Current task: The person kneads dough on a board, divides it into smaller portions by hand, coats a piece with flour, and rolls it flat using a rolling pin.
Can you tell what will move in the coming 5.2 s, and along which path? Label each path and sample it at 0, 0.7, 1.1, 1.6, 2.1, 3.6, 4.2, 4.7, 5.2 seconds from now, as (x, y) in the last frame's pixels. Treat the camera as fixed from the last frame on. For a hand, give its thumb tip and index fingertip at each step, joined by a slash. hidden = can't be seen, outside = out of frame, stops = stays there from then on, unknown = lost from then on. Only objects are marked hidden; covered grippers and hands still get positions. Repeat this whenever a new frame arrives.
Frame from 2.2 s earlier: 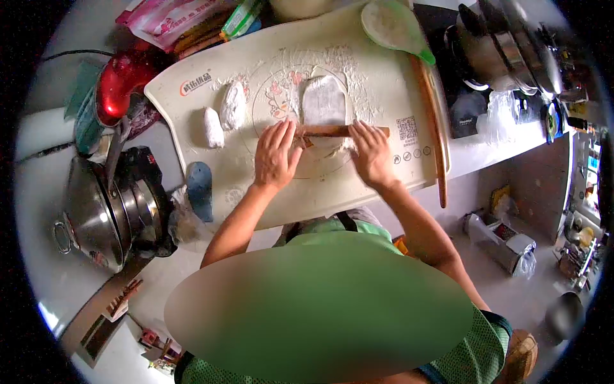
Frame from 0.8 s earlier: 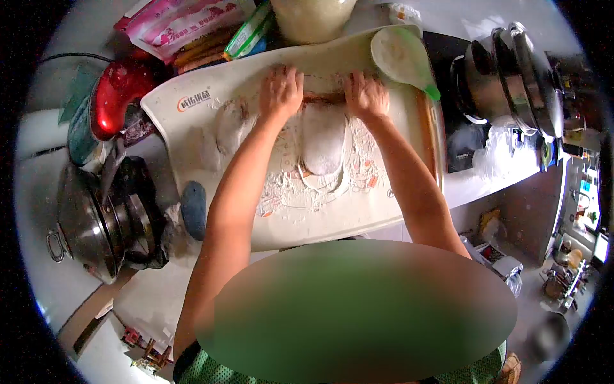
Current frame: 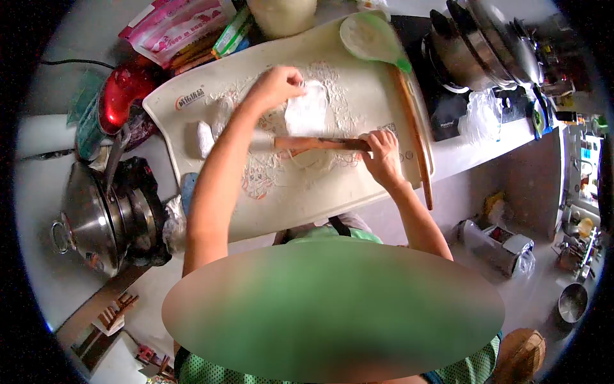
short wooden rolling pin: (328, 144) (370, 179) (346, 186) (353, 158) (351, 142) (326, 100) (308, 137) (300, 162) (316, 131)
flattened sheet of dough: (307, 113) (347, 121) (311, 155) (309, 156) (281, 145) (317, 123) (314, 129) (311, 137) (311, 143)
left hand: (304, 93)/(297, 88) (353, 153)/(349, 148) (279, 177)/(284, 169) (296, 177)/(291, 150) (294, 169)/(295, 146) (315, 72)/(315, 67) (287, 141)/(285, 118) (292, 156)/(285, 127) (300, 135)/(297, 115)
right hand: (364, 151)/(363, 137) (402, 186)/(401, 173) (379, 199)/(379, 189) (373, 187)/(380, 179) (375, 169)/(380, 158) (353, 92)/(361, 82) (327, 162)/(337, 143) (317, 173)/(336, 154) (342, 147)/(349, 133)

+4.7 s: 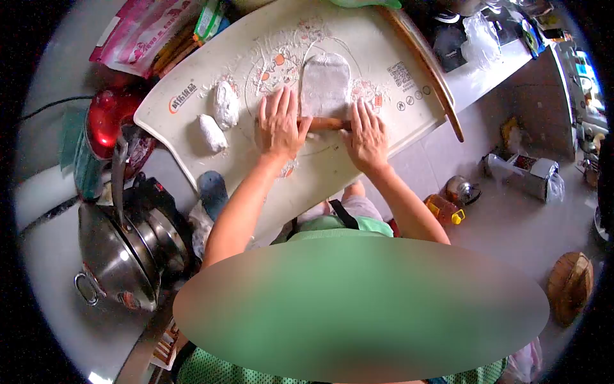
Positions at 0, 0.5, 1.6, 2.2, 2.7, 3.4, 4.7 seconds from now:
short wooden rolling pin: (320, 123) (327, 87) (331, 54) (322, 87) (315, 120) (316, 138) (327, 107)
flattened sheet of dough: (324, 93) (325, 100) (327, 88) (324, 95) (323, 100) (322, 110) (323, 95)
left hand: (310, 118)/(293, 91) (312, 96)/(302, 75) (316, 46)/(302, 28) (312, 62)/(293, 41) (291, 89)/(280, 72) (289, 147)/(283, 130) (302, 119)/(284, 93)
right hand: (342, 129)/(356, 103) (359, 95)/(362, 79) (345, 65)/(366, 41) (338, 80)/(358, 55) (346, 100)/(360, 78) (354, 145)/(354, 131) (347, 137)/(354, 106)

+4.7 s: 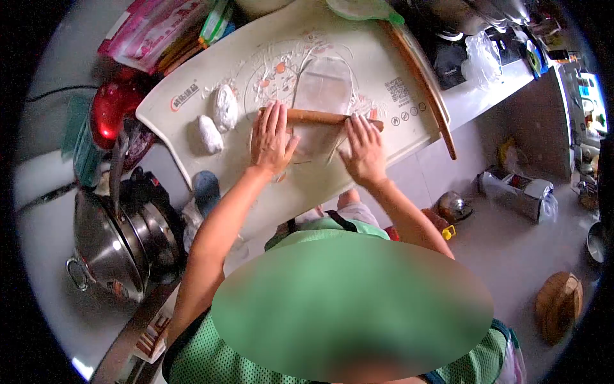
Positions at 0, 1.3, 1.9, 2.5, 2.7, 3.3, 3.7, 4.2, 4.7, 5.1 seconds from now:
short wooden rolling pin: (322, 118) (332, 68) (332, 63) (320, 118) (316, 139) (306, 174) (327, 134) (385, 63) stops
flattened sheet of dough: (319, 106) (322, 106) (322, 101) (320, 108) (320, 112) (317, 124) (320, 113) (322, 110) (320, 108) (321, 96)
left hand: (297, 128)/(281, 101) (317, 49)/(309, 37) (316, 42)/(307, 34) (312, 87)/(296, 63) (303, 128)/(291, 100) (284, 172)/(273, 146) (271, 154)/(255, 138) (319, 142)/(295, 122) (309, 143)/(298, 132) (300, 129)/(296, 122)
right hand: (339, 148)/(349, 119) (346, 68)/(364, 53) (346, 66)/(364, 46) (336, 112)/(359, 87) (332, 154)/(352, 125) (329, 184)/(336, 158) (364, 154)/(362, 139) (401, 89)/(407, 76) (331, 71)/(334, 62) (329, 54)/(332, 52)

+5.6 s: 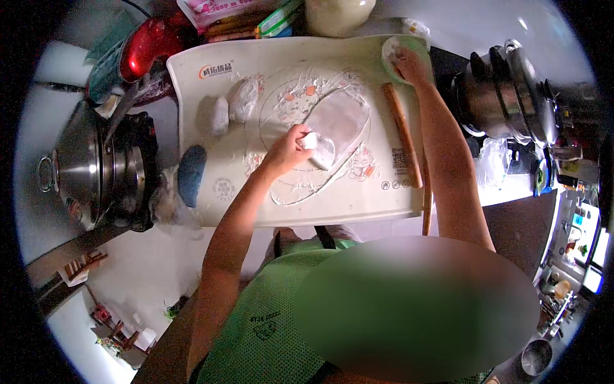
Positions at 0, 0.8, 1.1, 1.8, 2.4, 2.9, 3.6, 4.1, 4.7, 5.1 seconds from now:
short wooden rolling pin: (405, 133) (405, 133) (405, 133) (405, 133) (402, 129) (321, 157) (287, 201) (310, 166) (338, 137) (310, 173)
flattened sheet of dough: (336, 125) (323, 138) (323, 137) (320, 139) (323, 141) (319, 142) (316, 152) (314, 153) (319, 150) (315, 151)
left hand: (313, 151)/(308, 133) (273, 174)/(276, 166) (263, 173)/(264, 165) (297, 193)/(289, 161) (285, 184)/(283, 160) (313, 123)/(311, 96) (267, 189)/(269, 163) (286, 153)/(292, 142) (340, 109)/(339, 86) (287, 165)/(288, 136)
right hand: (393, 57)/(394, 55) (357, 125)/(357, 118) (290, 182)/(293, 154) (298, 161)/(304, 131) (397, 143)/(413, 128) (332, 172)/(334, 154) (293, 221)/(303, 200) (340, 183)/(340, 169) (354, 134)/(378, 123) (309, 200)/(328, 179)

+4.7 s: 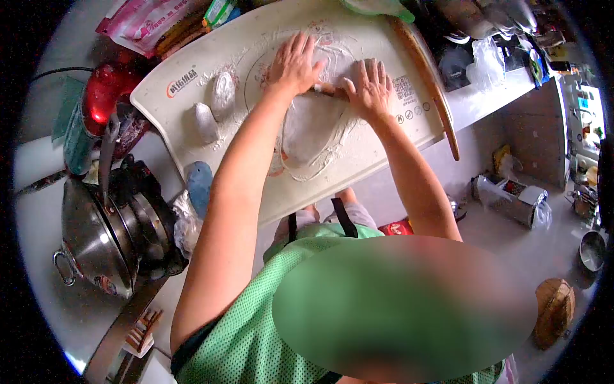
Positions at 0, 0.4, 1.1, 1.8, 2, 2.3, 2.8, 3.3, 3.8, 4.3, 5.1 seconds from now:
short wooden rolling pin: (332, 89) (320, 135) (303, 179) (323, 106) (327, 76) (339, 47) (340, 70) (299, 112) (233, 140) (239, 147) (300, 145)
flattened sheet of dough: (319, 110) (315, 113) (309, 121) (309, 121) (307, 114) (314, 105) stops
left hand: (322, 62)/(310, 41) (294, 137)/(282, 109) (275, 177)/(264, 151) (307, 108)/(285, 80) (314, 65)/(300, 40) (318, 14)/(310, 11) (315, 77)/(307, 51) (266, 136)/(258, 121) (223, 180)/(212, 171) (231, 183)/(220, 174) (288, 118)/(281, 97)
right hand: (347, 80)/(365, 61) (331, 163)/(341, 134) (323, 197)/(325, 172) (329, 123)/(352, 97) (333, 79)/(356, 57) (354, 31)/(361, 25) outside (361, 24)/(358, 25) (306, 136)/(305, 133) (306, 137)/(321, 111) (328, 140)/(345, 114)

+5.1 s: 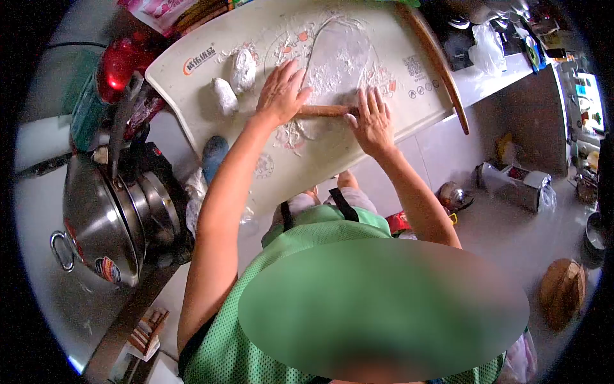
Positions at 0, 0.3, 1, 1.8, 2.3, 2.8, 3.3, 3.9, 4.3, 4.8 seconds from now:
short wooden rolling pin: (324, 111) (322, 122) (334, 102) (335, 97) (324, 130) (342, 67) (350, 29) (345, 57) (400, 52) (414, 51)
left hand: (310, 89)/(302, 70) (310, 109)/(295, 81) (317, 110)/(306, 81) (314, 110)/(302, 82) (299, 136)/(286, 109) (324, 71)/(308, 47) (335, 6)/outside (300, 118)/(282, 105) (307, 124)/(295, 120) (306, 125)/(297, 128)
right hand: (349, 110)/(364, 86) (348, 131)/(361, 105) (357, 120)/(371, 97) (357, 122)/(366, 96) (350, 147)/(355, 124) (361, 85)/(374, 64) (365, 19)/(376, 9) (361, 67)/(363, 52) (406, 67)/(413, 59) (350, 121)/(348, 100)

